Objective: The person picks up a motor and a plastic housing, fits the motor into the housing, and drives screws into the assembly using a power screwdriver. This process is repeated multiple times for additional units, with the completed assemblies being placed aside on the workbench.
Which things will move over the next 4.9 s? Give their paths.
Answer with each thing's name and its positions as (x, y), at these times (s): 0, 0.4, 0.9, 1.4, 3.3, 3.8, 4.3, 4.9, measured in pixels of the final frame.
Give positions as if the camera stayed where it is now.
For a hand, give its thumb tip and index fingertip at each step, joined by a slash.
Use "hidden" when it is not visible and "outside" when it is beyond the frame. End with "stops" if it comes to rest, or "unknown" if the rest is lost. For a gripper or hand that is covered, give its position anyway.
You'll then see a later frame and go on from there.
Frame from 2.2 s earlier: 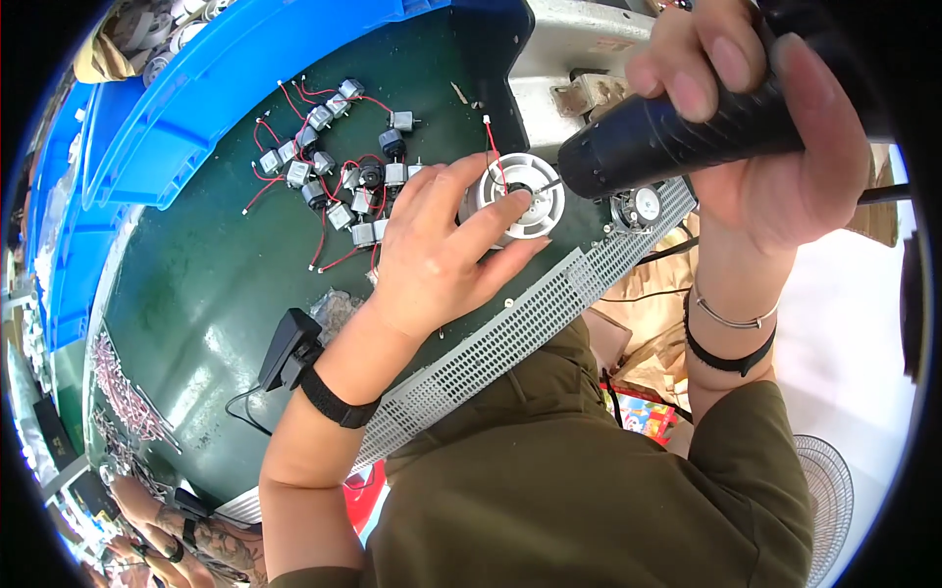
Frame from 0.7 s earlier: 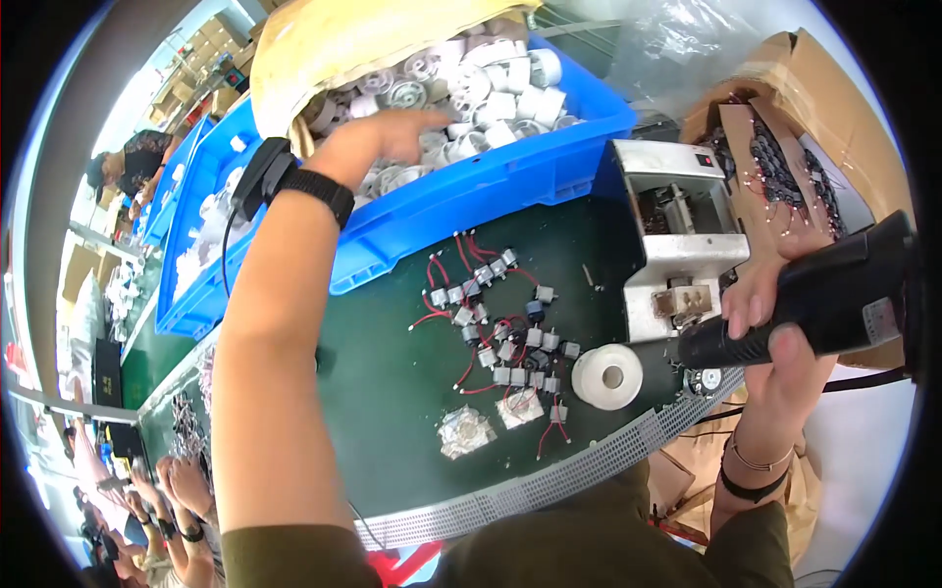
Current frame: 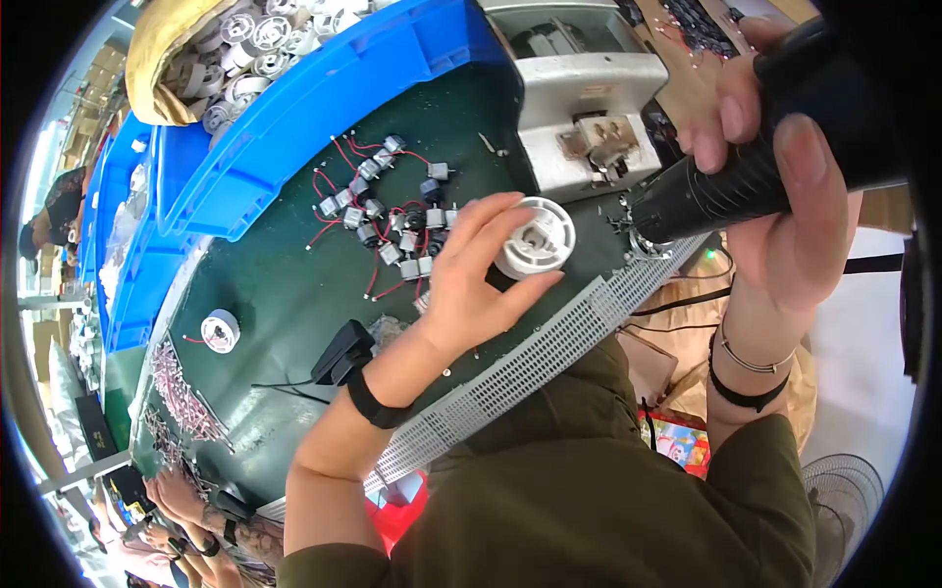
black power screwdriver: (765, 162) (755, 162) (745, 158) (752, 116) (704, 106) (703, 152) (668, 148) (614, 145)
left hand: (541, 272)/(530, 216) (544, 277)/(514, 208) (437, 182)/(435, 169) (504, 243)/(527, 205) (515, 264)/(535, 240) (534, 271)/(531, 243) (533, 278)/(529, 244) (545, 282)/(538, 241)
right hand: (801, 150)/(724, 24) (798, 169)/(718, 32) (788, 153)/(709, 21) (734, 23)/outside (687, 30)/outside (795, 70)/outside unknown

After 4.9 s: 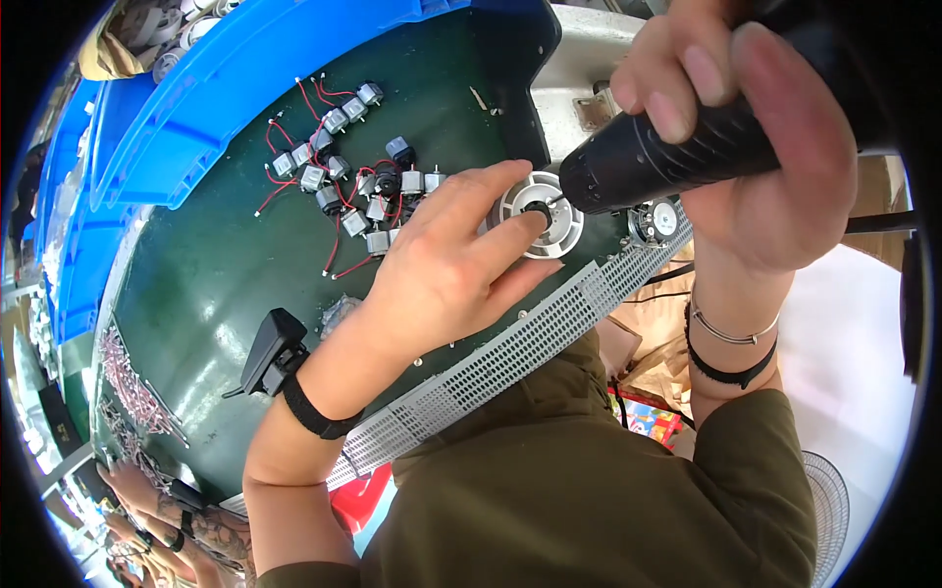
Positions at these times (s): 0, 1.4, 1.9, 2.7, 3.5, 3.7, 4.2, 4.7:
black power screwdriver: (714, 135) (824, 84) (828, 183) (804, 170) (834, 193) (818, 148) (786, 115) (759, 119)
white round plastic housing: (540, 215) hidden (121, 359) hidden hidden hidden hidden hidden
small motor with red wires: (537, 215) hidden (121, 357) hidden hidden hidden hidden hidden
small motor with red wires: hidden hidden (370, 86) (331, 40) (614, 229) hidden hidden hidden
left hand: (535, 265)/(535, 219) outside (544, 271)/(562, 188) (345, 69)/(335, 40) (534, 224)/(534, 218) (522, 225)/(515, 228) (536, 230)/(538, 197) (528, 235)/(532, 209)
right hand: (770, 77)/outside (847, 100)/outside (870, 190)/(801, 25) (866, 154)/(805, 35) unknown

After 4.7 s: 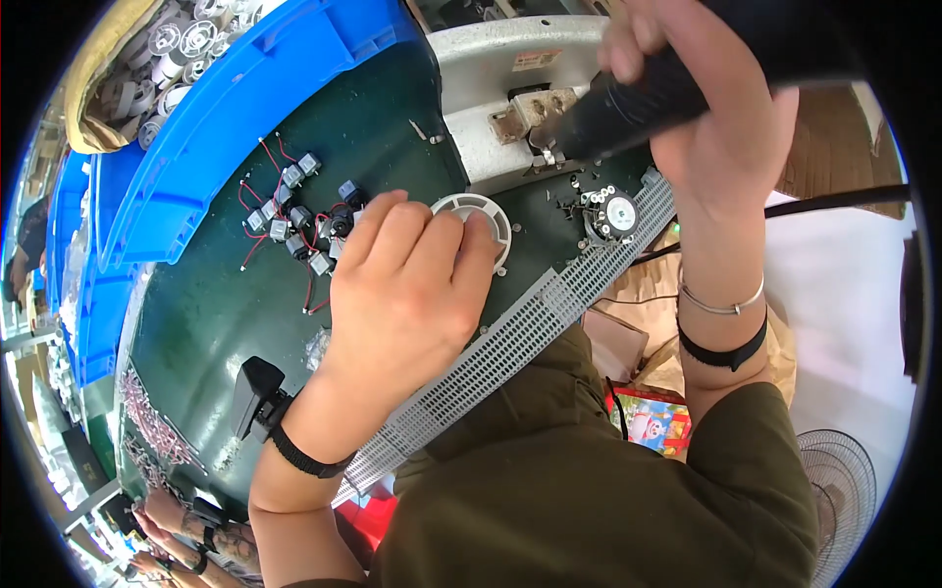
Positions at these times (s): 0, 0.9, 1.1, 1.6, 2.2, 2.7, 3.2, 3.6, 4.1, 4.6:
black power screwdriver: (670, 81) (709, 125) (707, 130) (629, 90) (567, 81) (520, 101) (497, 14) outside outside outside
white round plastic housing: (473, 232) (472, 230) (469, 229) (468, 233) (476, 227) (477, 234) (487, 222) (164, 345) hidden hidden
small motor with red wires: hidden hidden (469, 226) (460, 242) (456, 242) (452, 244) (457, 238) (165, 342) hidden hidden
left hand: (469, 253)/(468, 228) (494, 283)/(495, 235) (498, 294)/(487, 245) (481, 273)/(473, 239) (484, 267)/(484, 234) (489, 273)/(478, 240) (507, 262)/(481, 234) (188, 331)/(161, 320) (179, 68)/(170, 67) (210, 26)/(196, 17)
right hand: outside (767, 55)/outside (743, 68)/outside (479, 3)/outside outside outside (395, 84)/outside outside (663, 12)/outside outside

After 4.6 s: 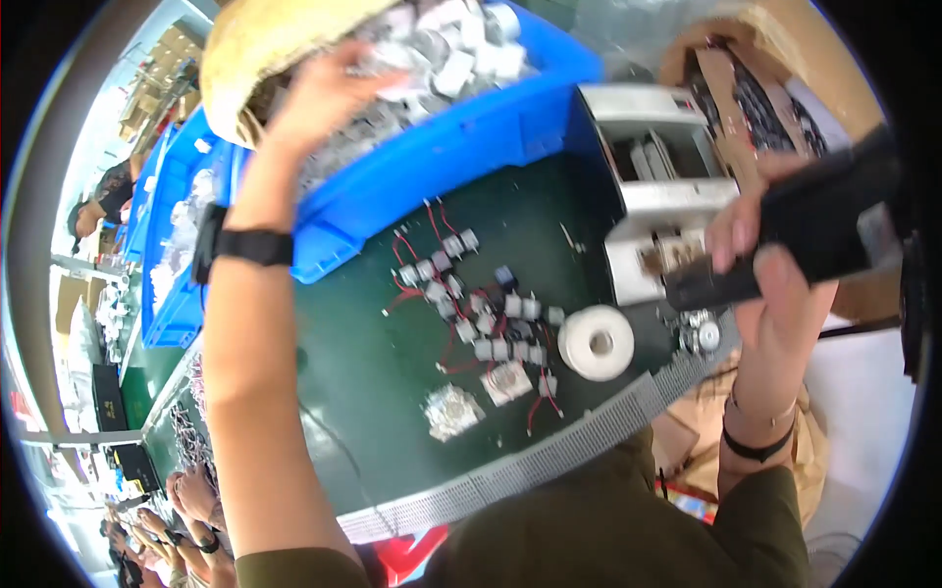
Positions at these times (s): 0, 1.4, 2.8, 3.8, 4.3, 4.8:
black power screwdriver: (795, 232) (766, 275) (776, 268) (712, 289) (679, 311) (744, 259)
white round plastic housing: hidden (612, 357) (619, 342) (604, 343) (603, 344) (609, 336)
left hand: (399, 79)/(373, 57) (434, 213)/(425, 218) (608, 368)/(604, 340) (599, 364)/(604, 337) (602, 371)/(605, 340) (617, 361)/(608, 333)
right hand: (760, 245)/(757, 151) (763, 231)/(771, 149) (820, 249)/(830, 194) (691, 211)/(685, 119) (695, 271)/(657, 160) (653, 293)/(659, 194)

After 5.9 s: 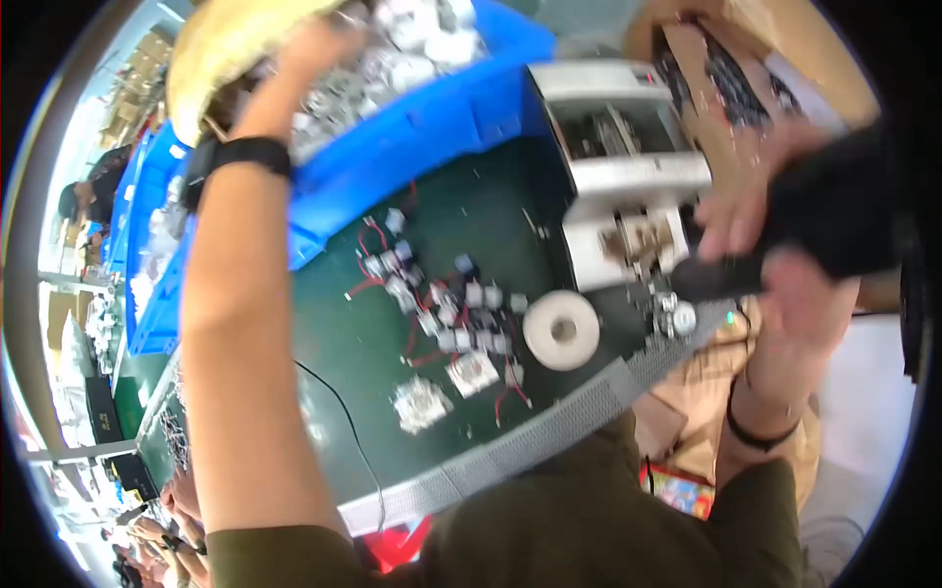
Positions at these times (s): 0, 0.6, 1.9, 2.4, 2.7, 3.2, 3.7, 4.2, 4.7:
black power screwdriver: (802, 228) (792, 295) (761, 276) (750, 289) (757, 242) (743, 234) (749, 240) (756, 281) (699, 279)
small motor with red wires: (395, 220) (395, 220) hidden (568, 325) (573, 325) (578, 328) (573, 324) stops
left hand: (375, 35)/(342, 24) (574, 346)/(567, 305) (419, 201)/(405, 198) (554, 331)/(562, 308) (557, 339)/(569, 323) (563, 343)/(567, 324) (559, 357)/(564, 328) (570, 352)/(571, 323) (572, 351)/(574, 322)
right hand: (771, 256)/(753, 133) (836, 278)/(786, 153) (801, 281)/(753, 140) (806, 259)/(766, 136) (786, 173)/(790, 121) (753, 168)/(763, 123) (758, 179)/(772, 133) (815, 224)/(798, 151) (778, 219)/(725, 109)

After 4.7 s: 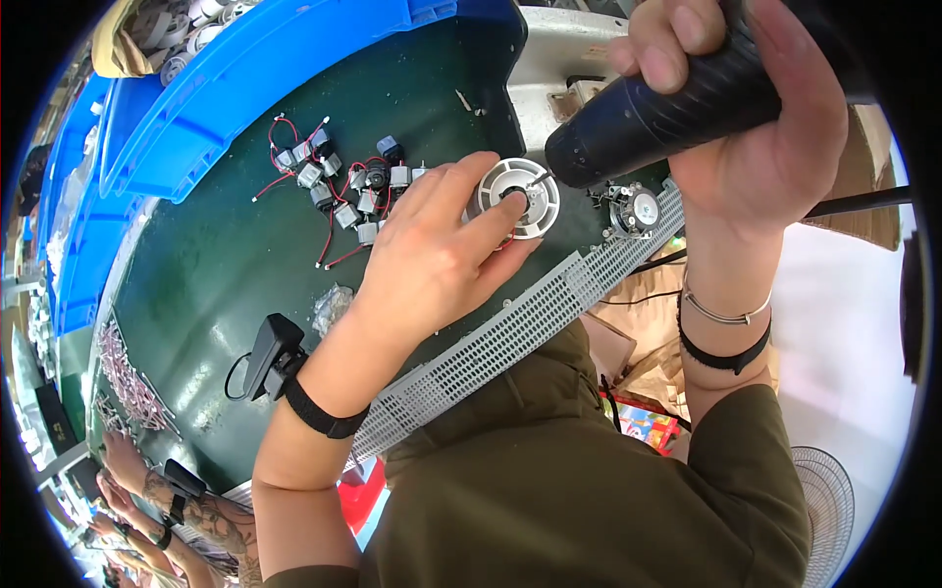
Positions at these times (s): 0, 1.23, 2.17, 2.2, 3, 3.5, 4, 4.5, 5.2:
black power screwdriver: (699, 100) (770, 91) (792, 96) (778, 99) (771, 144) (750, 135) (747, 137) (763, 127) (774, 98)
white round plastic housing: (518, 200) (474, 190) (157, 293) stops
small motor with red wires: (514, 200) (477, 177) hidden hidden (157, 293) stops
small motor with red wires: hidden hidden hidden hidden (318, 137) (318, 137) hidden hidden (516, 208)
left hand: (515, 244)/(515, 206) (508, 213)/(475, 145) (254, 18)/outside outside (530, 261)/(506, 156) (508, 249)/(521, 159) (263, 132)/(265, 119) (340, 148)/(321, 134) (530, 218)/(507, 207)

